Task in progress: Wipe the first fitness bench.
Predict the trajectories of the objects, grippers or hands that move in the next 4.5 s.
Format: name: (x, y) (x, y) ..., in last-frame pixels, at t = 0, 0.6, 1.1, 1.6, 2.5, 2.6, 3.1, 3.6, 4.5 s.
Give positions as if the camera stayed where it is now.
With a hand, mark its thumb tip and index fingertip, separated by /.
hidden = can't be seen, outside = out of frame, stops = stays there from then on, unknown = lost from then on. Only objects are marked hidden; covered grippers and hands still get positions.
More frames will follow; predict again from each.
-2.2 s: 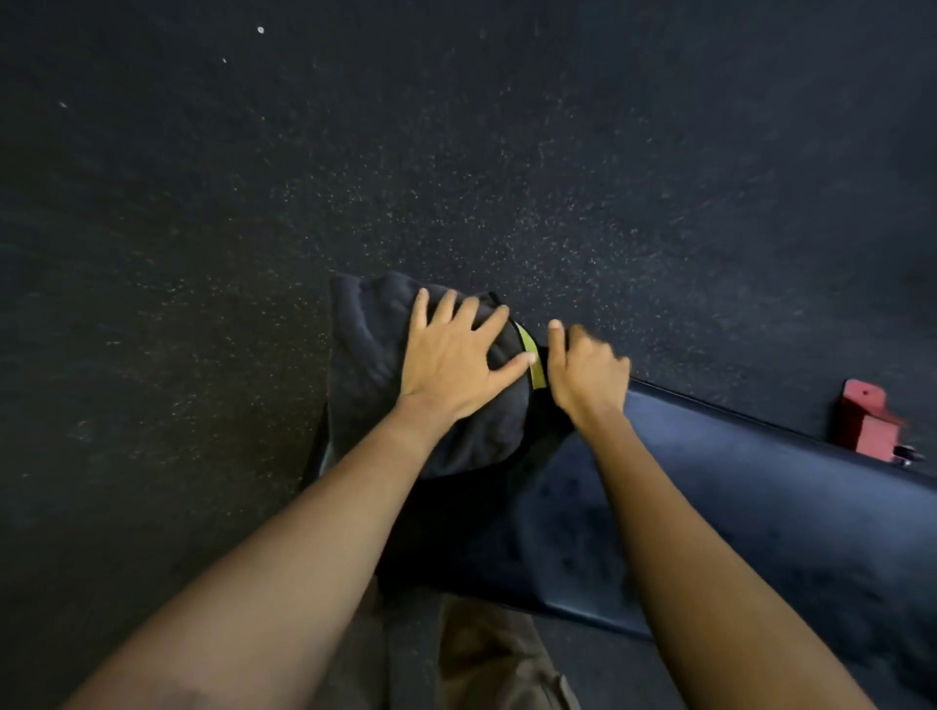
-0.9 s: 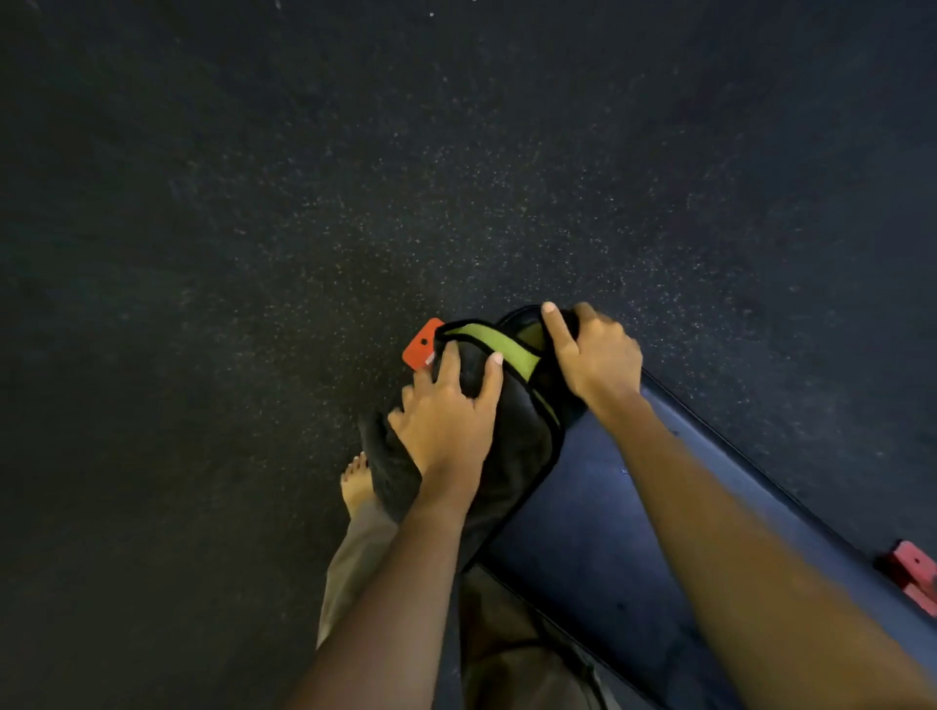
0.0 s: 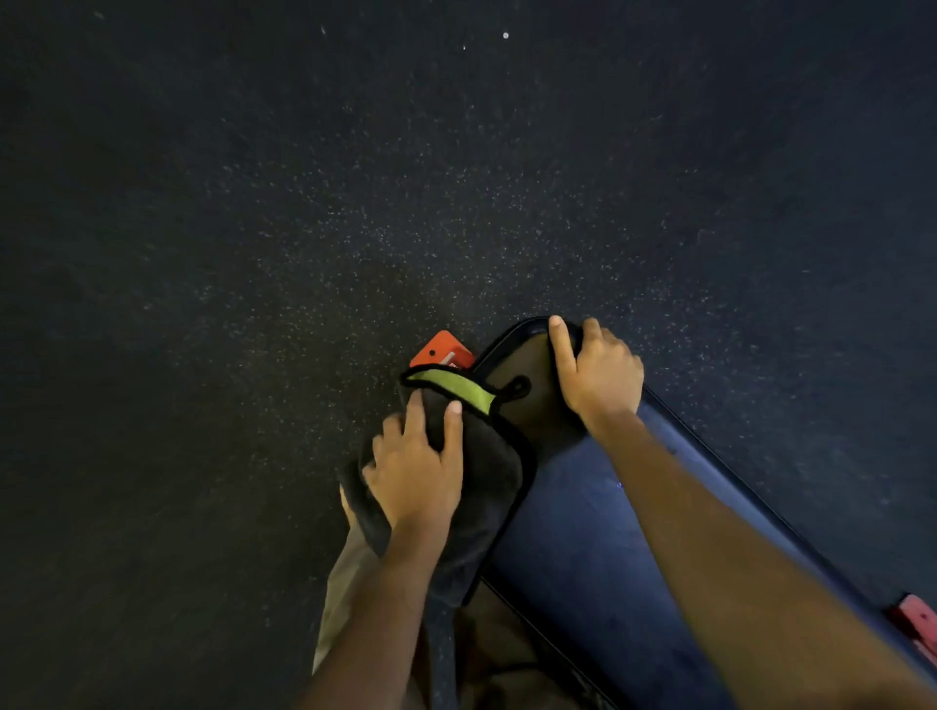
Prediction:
dark gray and lime green microfiber cloth: (444, 477) (459, 444) (516, 448) (498, 476) (546, 544) (583, 507) (621, 508) (692, 580) (647, 598)
left hand: (454, 408)/(415, 393) (510, 413)/(480, 374) (460, 385)/(455, 358) (396, 349)/(426, 366) (497, 416)/(500, 362) (490, 417)/(497, 365) (500, 436)/(514, 387) (525, 454)/(539, 406) (522, 453)/(535, 403)
right hand: (556, 321)/(583, 333) (567, 320)/(573, 307) (581, 364)/(587, 347) (395, 495)/(401, 436) (469, 502)/(518, 456) (519, 435)/(560, 393) (564, 432)/(608, 397) (689, 492)/(744, 493) (596, 534)/(678, 521)

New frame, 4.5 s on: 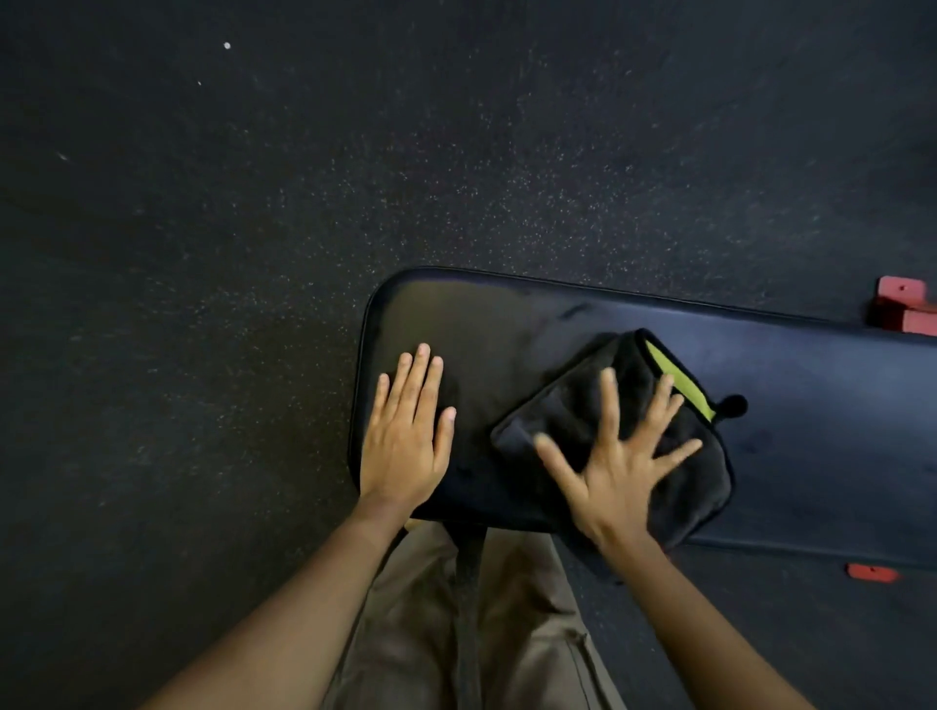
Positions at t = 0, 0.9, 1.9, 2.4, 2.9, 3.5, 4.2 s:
dark gray and lime green microfiber cloth: (615, 447) (519, 418) (542, 412) (685, 431) (773, 436) (731, 420) (697, 351)
left hand: (446, 405)/(430, 356) (356, 426)/(330, 393) (395, 442)/(393, 406) (531, 407)/(525, 363) (561, 413)/(550, 367) stops
right hand: (543, 426)/(605, 367) (432, 452)/(412, 394) (464, 405)/(484, 338) (617, 404)/(653, 354) (699, 400)/(732, 351) (655, 380)/(746, 355) (617, 307)/(668, 265)

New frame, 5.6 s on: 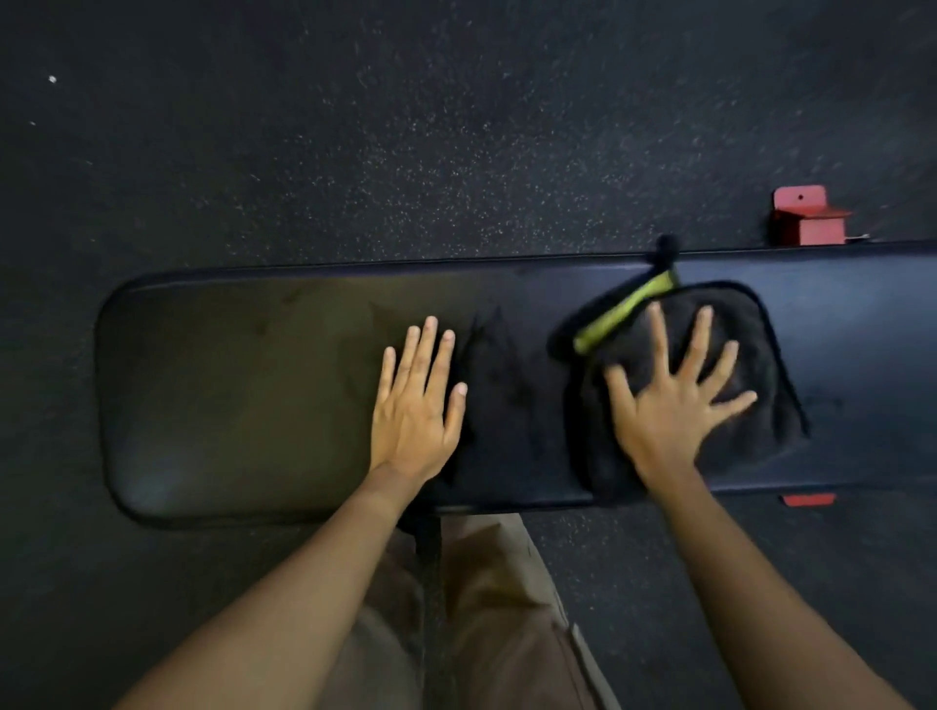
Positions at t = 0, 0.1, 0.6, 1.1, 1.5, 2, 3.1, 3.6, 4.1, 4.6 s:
dark gray and lime green microfiber cloth: (682, 385) (658, 333) (662, 335) (715, 345) (895, 386) outside outside outside outside outside
left hand: (457, 380)/(442, 332) (457, 380)/(443, 330) (459, 383)/(444, 332) (491, 393)/(479, 344) (621, 401)/(602, 355) (727, 375)/(701, 329) (724, 377)/(696, 330) (799, 368)/(778, 324) outside outside
right hand: (605, 363)/(653, 305) (575, 304)/(628, 249) (576, 306)/(632, 251) (630, 318)/(681, 261) (814, 353)/(866, 301) (895, 350)/outside (908, 297)/outside outside outside outside

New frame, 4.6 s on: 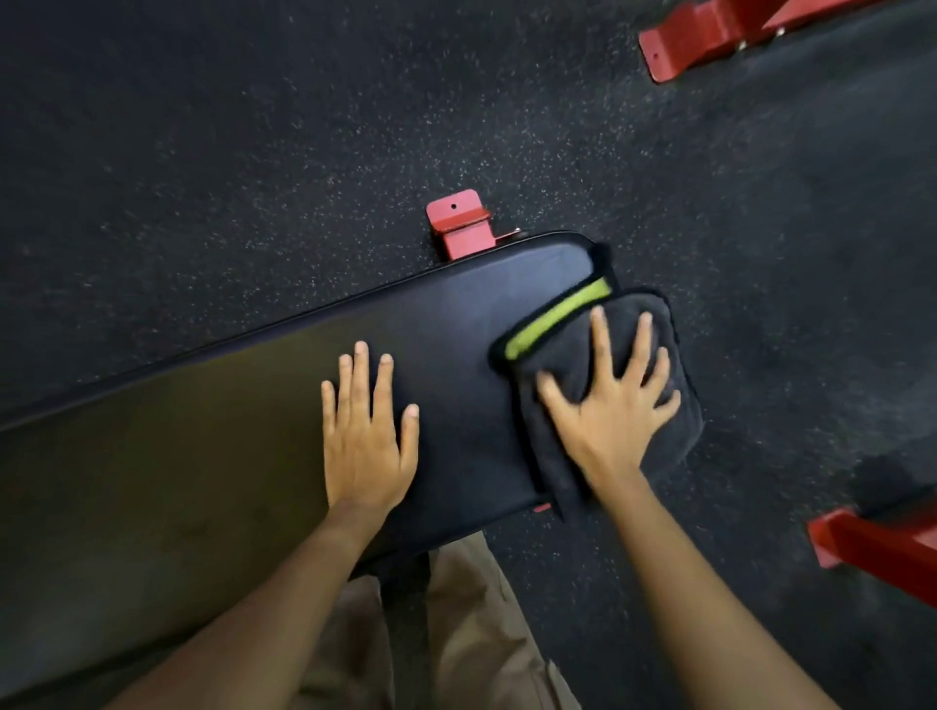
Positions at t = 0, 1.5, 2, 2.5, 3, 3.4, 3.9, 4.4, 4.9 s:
dark gray and lime green microfiber cloth: (602, 389) (561, 415) (556, 386) (539, 358) (540, 377) (597, 460) (515, 413) (540, 323) (495, 388)
left hand: (408, 401)/(378, 356) (407, 400)/(380, 355) (407, 401)/(380, 355) (434, 380)/(419, 345) (560, 465)/(525, 314) (611, 484)/(592, 419) (394, 423)/(394, 389) (346, 398)/(305, 358) (343, 401)/(305, 359)
right hand: (540, 369)/(598, 309) (495, 467)/(495, 389) (482, 337)/(574, 303) (571, 361)/(604, 324) (585, 374)/(590, 372) (653, 291)/(692, 337) (442, 369)/(522, 320) (485, 279)/(523, 218) (439, 382)/(426, 311)

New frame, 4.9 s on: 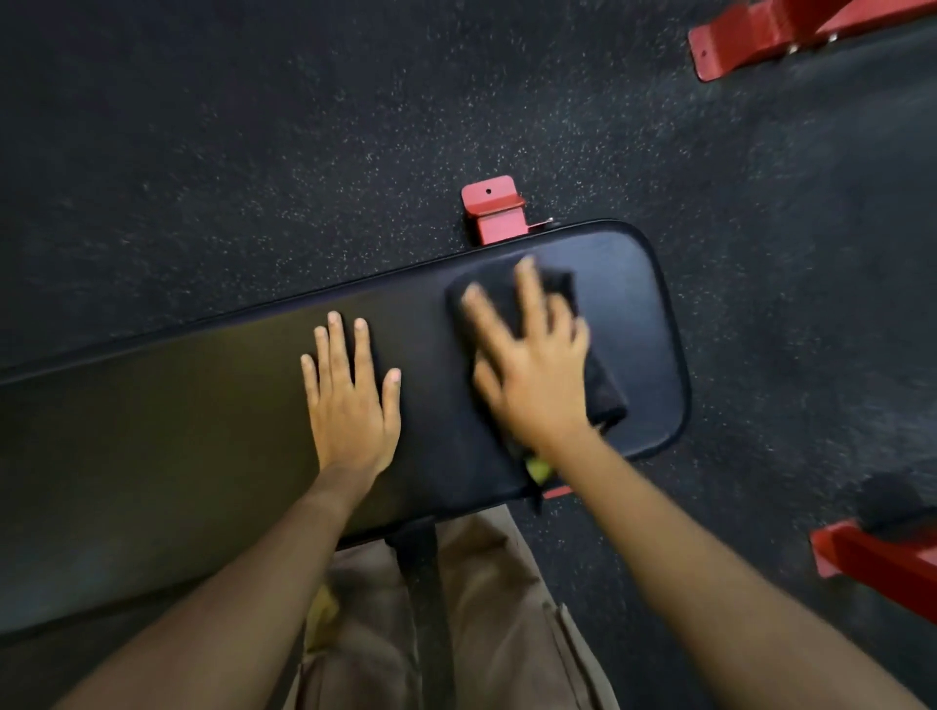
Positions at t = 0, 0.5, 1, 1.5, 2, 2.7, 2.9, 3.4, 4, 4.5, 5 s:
dark gray and lime green microfiber cloth: (539, 366) (398, 429) (233, 482) (143, 507) (38, 529) outside outside outside outside outside outside
left hand: (389, 368)/(354, 325) (268, 433)/(243, 393) (87, 487)/(63, 446) (30, 508)/(7, 461) outside outside outside outside outside outside outside
right hand: (484, 356)/(479, 286) (347, 445)/(313, 382) (184, 504)/(133, 441) (113, 534)/(42, 479) (14, 572)/outside outside outside outside outside outside outside

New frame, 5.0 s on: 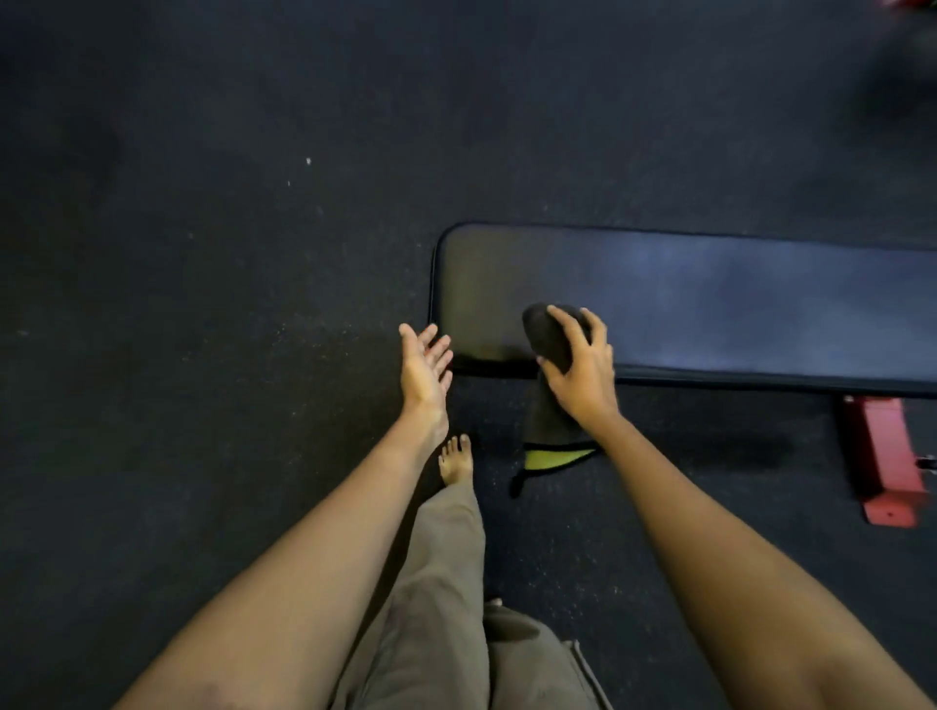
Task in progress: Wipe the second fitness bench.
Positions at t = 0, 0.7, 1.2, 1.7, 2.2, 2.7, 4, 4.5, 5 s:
dark gray and lime green microfiber cloth: (559, 389) hidden hidden hidden hidden hidden outside outside outside

